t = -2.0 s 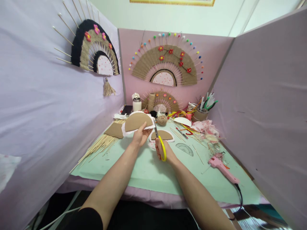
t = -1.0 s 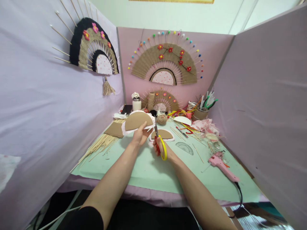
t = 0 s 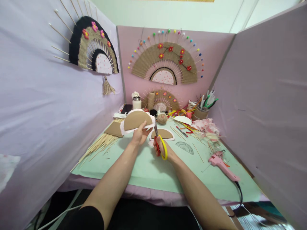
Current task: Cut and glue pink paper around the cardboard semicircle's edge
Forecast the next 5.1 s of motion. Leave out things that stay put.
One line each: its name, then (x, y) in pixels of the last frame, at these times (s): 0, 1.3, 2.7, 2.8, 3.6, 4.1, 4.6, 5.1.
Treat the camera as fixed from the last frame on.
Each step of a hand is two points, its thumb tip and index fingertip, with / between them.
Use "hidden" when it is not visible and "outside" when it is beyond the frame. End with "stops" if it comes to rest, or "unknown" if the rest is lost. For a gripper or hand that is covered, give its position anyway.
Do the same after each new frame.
left hand: (147, 121)/(145, 117) (146, 121)/(145, 117) (141, 119)/(141, 117) (140, 119)/(141, 117) (145, 120)/(144, 117) stops

